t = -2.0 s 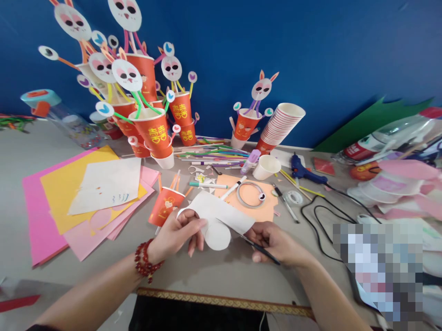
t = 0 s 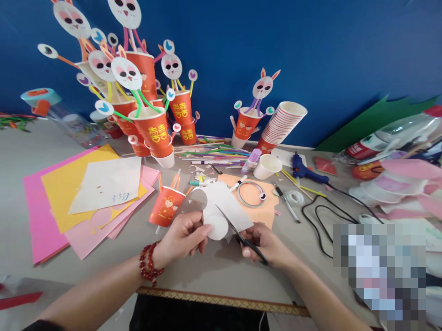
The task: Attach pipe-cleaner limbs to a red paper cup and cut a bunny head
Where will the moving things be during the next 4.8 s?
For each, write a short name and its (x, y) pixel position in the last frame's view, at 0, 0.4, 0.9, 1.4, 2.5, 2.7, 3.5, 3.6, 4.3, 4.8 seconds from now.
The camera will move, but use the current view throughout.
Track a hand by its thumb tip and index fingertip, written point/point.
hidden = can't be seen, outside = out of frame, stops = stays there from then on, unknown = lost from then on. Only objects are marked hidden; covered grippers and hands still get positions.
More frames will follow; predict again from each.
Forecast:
white paper sheet: (225, 205) (225, 205) (224, 205) (226, 205) (227, 205) (228, 205) (229, 207) (229, 208) (232, 211) (233, 212)

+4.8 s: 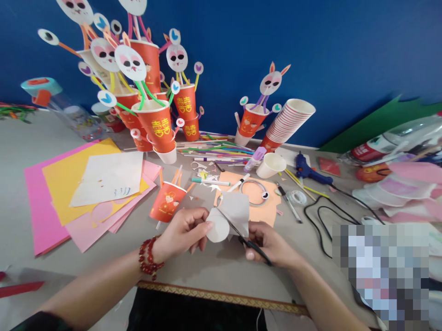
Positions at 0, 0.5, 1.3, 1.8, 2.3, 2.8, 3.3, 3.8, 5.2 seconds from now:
white paper circle: (218, 227) (217, 227) (216, 228) (218, 218) (213, 215) (215, 219) (216, 221) stops
left hand: (213, 223)/(205, 233) (213, 222)/(205, 232) (212, 221)/(206, 233) (216, 222)/(214, 227) (213, 219)/(209, 227) (215, 222)/(209, 232) (216, 224)/(210, 233) stops
right hand: (247, 258)/(248, 246) (247, 257)/(247, 246) (247, 258)/(245, 245) (244, 250)/(242, 241) (250, 254)/(252, 246) (237, 250)/(245, 243) (234, 248)/(240, 247) (235, 249)/(239, 247) (239, 251)/(249, 251)

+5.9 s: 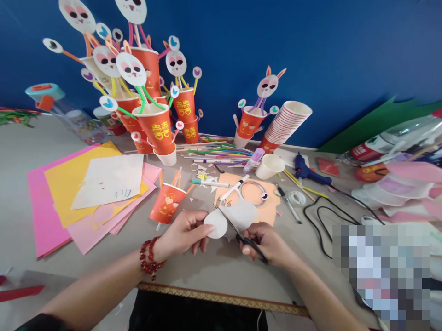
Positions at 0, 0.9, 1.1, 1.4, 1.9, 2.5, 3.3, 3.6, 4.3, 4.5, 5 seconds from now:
white paper sheet: (242, 213) (242, 216) (242, 216) (243, 216) (244, 219) (243, 224) (244, 224) (244, 224) (244, 224) (244, 226) (244, 228)
left hand: (215, 227)/(210, 236) (213, 223)/(210, 233) (213, 223)/(209, 233) (213, 223)/(209, 233) (212, 221)/(208, 232) (212, 220)/(208, 231) (212, 218)/(206, 230) stops

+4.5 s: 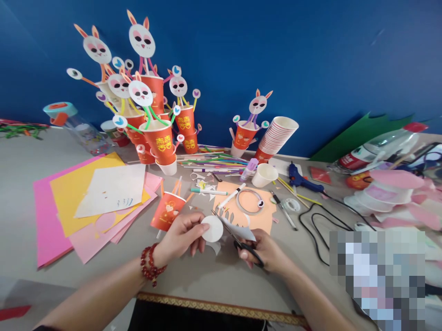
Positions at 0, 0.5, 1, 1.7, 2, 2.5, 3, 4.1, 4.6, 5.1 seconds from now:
white paper sheet: (240, 232) (240, 234) (241, 230) (233, 230) (231, 204) (222, 214) (221, 215) (220, 216) (220, 216) (205, 212)
right hand: (237, 255)/(246, 256) (238, 256)/(247, 255) (242, 251)/(236, 263) (238, 250)/(238, 258) (240, 248)/(241, 253) (237, 258)/(239, 260) (237, 260)/(240, 261) (239, 261)/(249, 257) (238, 261)/(252, 256) (238, 261)/(248, 258)

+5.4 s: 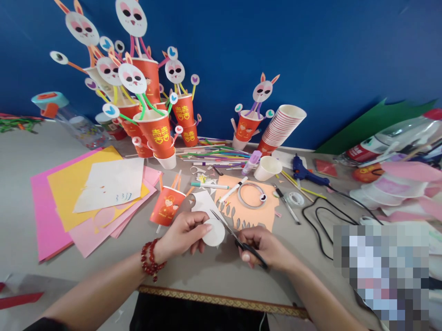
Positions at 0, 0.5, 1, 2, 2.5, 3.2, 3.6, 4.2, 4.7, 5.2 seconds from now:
black-handled scissors: (239, 240) (239, 240) (239, 240) (240, 241) (239, 237) (244, 229) (256, 226) (288, 249) (289, 249) (282, 249)
white paper circle: (213, 232) (213, 232) (213, 232) (212, 233) (214, 229) (211, 224) (224, 238) (225, 233) (224, 217) (213, 210)
left hand: (213, 225)/(206, 237) (213, 224)/(206, 237) (213, 224)/(207, 236) (212, 225)/(206, 237) (212, 222)/(206, 235) (209, 215)/(207, 228) (219, 231)/(217, 243) (221, 226)/(215, 238) (219, 219)/(226, 207) (204, 213)/(212, 200)
right hand: (240, 258)/(249, 254) (241, 259)/(249, 254) (240, 258)/(250, 254) (240, 259)/(255, 250) (240, 253)/(247, 252) (236, 236)/(250, 240) (245, 232)/(255, 235) (281, 253)/(294, 262) (287, 254)/(293, 253) (295, 261)/(290, 256)

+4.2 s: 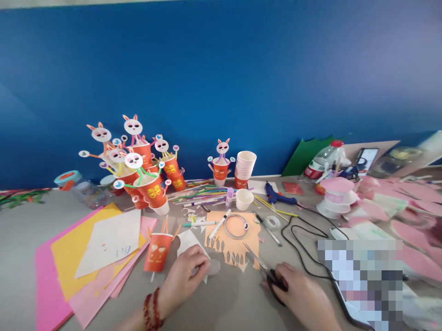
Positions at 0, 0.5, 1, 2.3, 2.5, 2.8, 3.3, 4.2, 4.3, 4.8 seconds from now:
black-handled scissors: (266, 271) (268, 272) (262, 273) (254, 266) stops
white paper circle: (213, 268) (212, 253) (204, 248) (197, 251) (197, 251) (197, 251) (197, 251) (203, 250) (204, 250) (207, 250)
red paper cup with orange pipe-cleaner limbs: (158, 252) (158, 252) (158, 252) (162, 251) (148, 251) (128, 243) (154, 239) (159, 242) stops
left hand: (209, 261)/(206, 275) (209, 255)/(214, 242) (196, 253)/(203, 238) (166, 257)/(152, 232) (143, 258)/(131, 233) (127, 256)/(106, 233) (149, 253)/(137, 228) (189, 282)/(197, 262) (193, 288)/(200, 259) (203, 286)/(205, 249)
right hand: (270, 279)/(282, 286) (276, 280)/(280, 278) (283, 285)/(278, 281) (248, 256)/(255, 263) (250, 257)/(256, 265) (245, 258)/(249, 266) (231, 266)/(235, 273) (207, 264)/(196, 251) (207, 263)/(197, 250) (213, 253)/(204, 245)

